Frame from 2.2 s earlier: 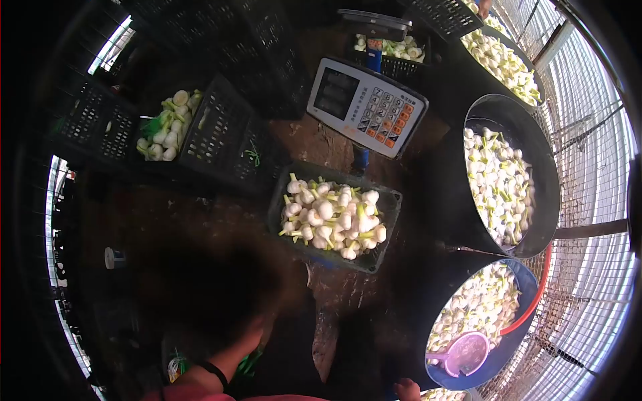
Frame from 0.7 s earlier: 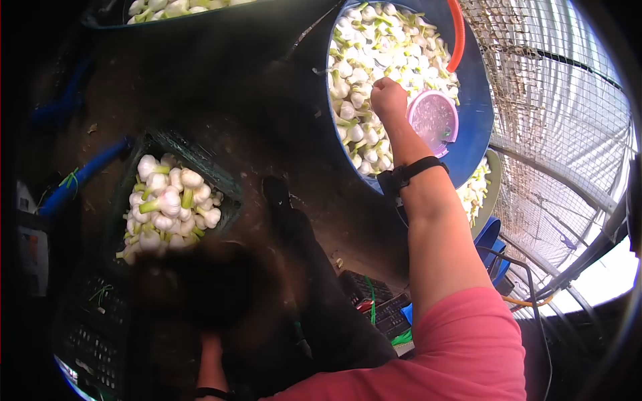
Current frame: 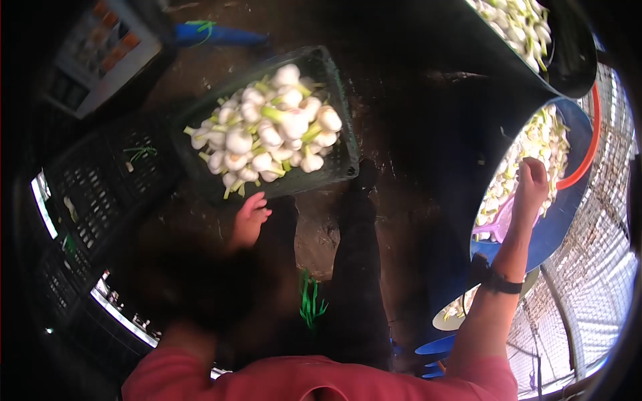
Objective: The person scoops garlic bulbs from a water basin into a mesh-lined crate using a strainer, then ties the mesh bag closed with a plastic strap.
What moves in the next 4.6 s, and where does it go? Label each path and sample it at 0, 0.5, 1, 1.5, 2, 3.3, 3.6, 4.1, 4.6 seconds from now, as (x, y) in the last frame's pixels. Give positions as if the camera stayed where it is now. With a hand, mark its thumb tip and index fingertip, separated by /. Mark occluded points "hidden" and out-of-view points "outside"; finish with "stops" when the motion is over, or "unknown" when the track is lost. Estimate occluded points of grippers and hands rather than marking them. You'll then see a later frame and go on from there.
green mesh bag of garlic: (268, 128) (268, 128) (268, 128) (268, 128) (268, 128) (272, 132) (277, 133) (261, 136) (227, 144)
white garlic bulb: hidden hidden hidden (491, 197) (520, 203) hidden hidden hidden hidden
left hand: (263, 211)/(261, 195) (237, 196)/(236, 181) (237, 184)/(236, 171) (232, 189)/(232, 175) (239, 180)/(235, 170) (201, 178)/(209, 173) (203, 185)/(209, 179) (199, 192)/(203, 190) (151, 168)/(154, 172)
right hand: (521, 162)/(521, 159) (478, 152)/(477, 147) (505, 188)/(506, 185) (486, 203)/(496, 198) (505, 201)/(519, 199) (358, 120)/(356, 119) (367, 135)/(364, 133) (358, 139)/(356, 152) (315, 119)/(317, 128)

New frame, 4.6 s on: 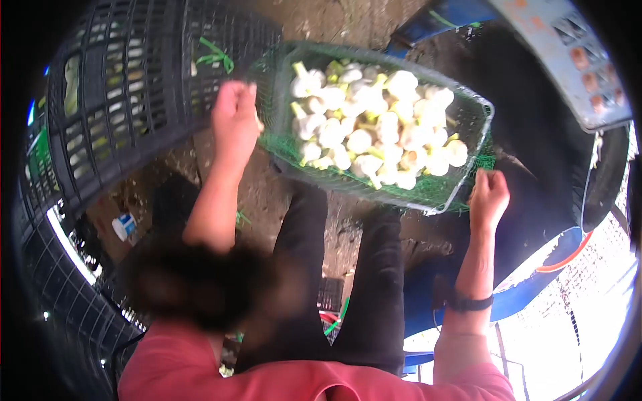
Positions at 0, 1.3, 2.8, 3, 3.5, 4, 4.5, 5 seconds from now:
green mesh bag of garlic: (371, 125) (380, 123) (370, 123) (364, 123) (362, 122) (340, 131) (345, 129) (344, 155)
left hand: (256, 89)/(254, 97) (273, 15)/(281, 21) (263, 84)/(275, 75) (239, 65)/(251, 77) (237, 46)/(242, 60) (226, 56)/(225, 85) (226, 82)/(246, 84) (265, 290)/(265, 288)
right hand: (479, 170)/(477, 179) (496, 100)/(492, 102) (453, 76)/(449, 76) (469, 64)/(464, 67) (495, 129)/(489, 138) (529, 154)/(514, 174) (506, 123)/(490, 127) (415, 207)/(422, 191)

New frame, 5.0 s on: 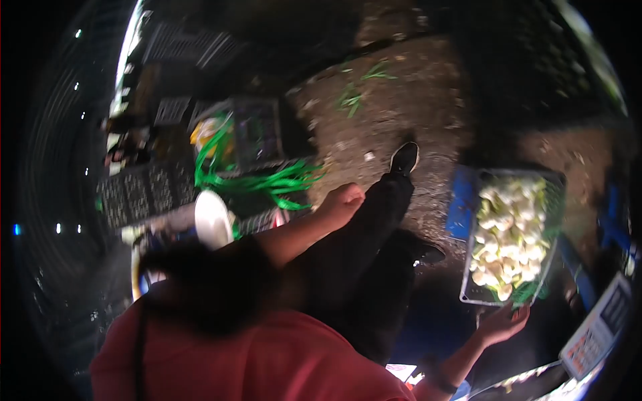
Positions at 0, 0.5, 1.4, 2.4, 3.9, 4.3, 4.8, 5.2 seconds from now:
green mesh bag of garlic: (512, 238) (505, 226) (505, 226) (505, 226) (526, 257) (524, 246) (524, 240) (519, 238)
white plastic strap: hidden hidden (230, 139) (304, 166) (514, 304) (495, 283) (507, 264) (522, 263)
left hand: (364, 199)/(363, 197) (228, 148)/(228, 146) (226, 150)/(226, 145) (308, 148)/(320, 131) (539, 263)/(536, 264) (517, 274)/(525, 267) (526, 261)/(523, 267) (520, 255)/(508, 256)
right hand: (515, 303)/(526, 303) (414, 226)/(418, 221) (227, 141)/(232, 141) (307, 159)/(310, 167) (515, 303)/(525, 301) (515, 269)/(528, 259) (511, 274)/(517, 269) (520, 264)/(524, 263)

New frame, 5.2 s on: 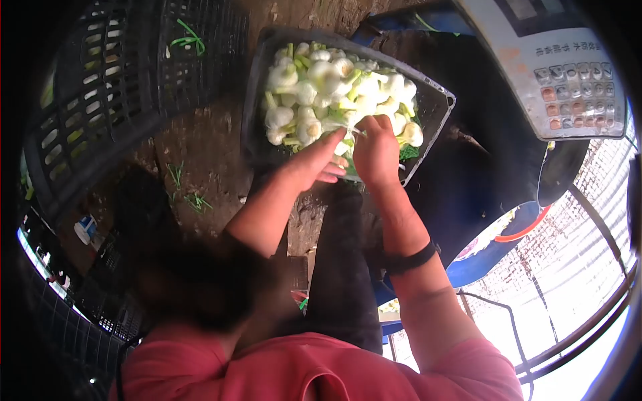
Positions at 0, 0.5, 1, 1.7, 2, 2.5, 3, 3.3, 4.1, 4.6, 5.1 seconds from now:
white plastic strap: (357, 132) (370, 210) (381, 175) (356, 134) (371, 178) (416, 185) (364, 191) (362, 191) (352, 176) (364, 175) (358, 174)
left hand: (344, 133)/(349, 139) (353, 133)/(350, 137) (374, 183)/(374, 158) (364, 127)/(367, 131) (365, 120)/(357, 129) (362, 134)/(348, 141) (363, 130)/(354, 139) (363, 130)/(352, 138) unknown
right hand: (355, 137)/(359, 129) (402, 147)/(383, 167) (346, 136)/(355, 143) (347, 163)/(352, 159) (404, 191)/(402, 191) (502, 215)/(494, 211) (419, 233)/(423, 210) (438, 254)/(433, 250) (375, 191)/(375, 187) (421, 288)/(426, 279) (401, 242)/(403, 227)

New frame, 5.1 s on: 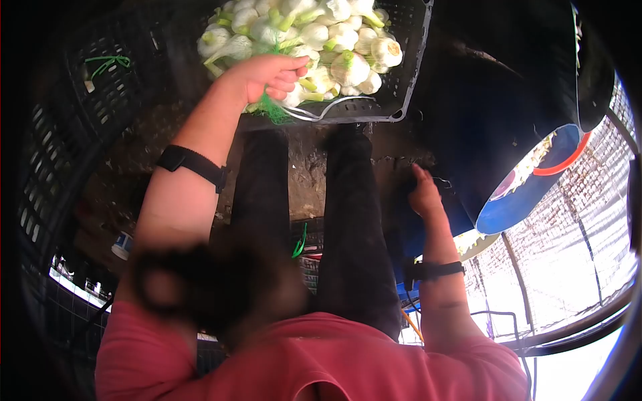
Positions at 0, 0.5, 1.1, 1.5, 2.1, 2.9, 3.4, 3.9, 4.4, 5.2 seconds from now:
green mesh bag of garlic: (299, 48) (290, 46) (292, 44) (291, 41) (281, 42) (279, 42) stops
white plastic strap: (321, 115) (317, 126) (402, 87) (452, 89) (347, 46) (361, 32) (373, 39) (311, 64) (378, 44) (500, 70)
right hand: (416, 187)/(416, 169) (326, 147)/(333, 152) (464, 96)/(452, 95) (453, 89)/(421, 66) (335, 69)/(328, 64) (340, 49)/(318, 54) (367, 43)/(337, 41) (333, 41)/(312, 43) (420, 28)/(399, 27) (483, 80)/(476, 110)

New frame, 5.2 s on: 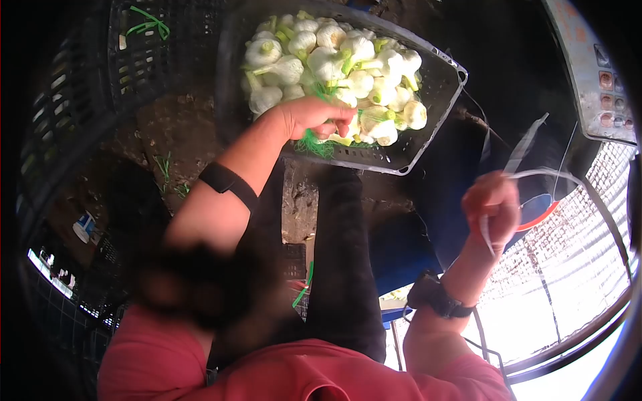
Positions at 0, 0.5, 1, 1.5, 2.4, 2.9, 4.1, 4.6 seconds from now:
white plastic strap: (516, 174) (384, 127) (356, 143) (292, 113) (378, 104) (356, 127) (358, 144) (362, 145)
left hand: (354, 115)/(344, 127) (355, 109)/(346, 122) (356, 117)/(345, 124) (352, 96)/(352, 106) (340, 104)/(343, 120) (340, 107)/(344, 120) (334, 107)/(345, 116) (342, 107)/(344, 123)
right hand: (502, 178)/(492, 198) (394, 125)/(377, 135) (360, 70)/(350, 75) (352, 155)/(339, 145) (414, 90)/(409, 101) (396, 142)/(385, 152) (387, 156)/(380, 159) (357, 145)/(345, 141)

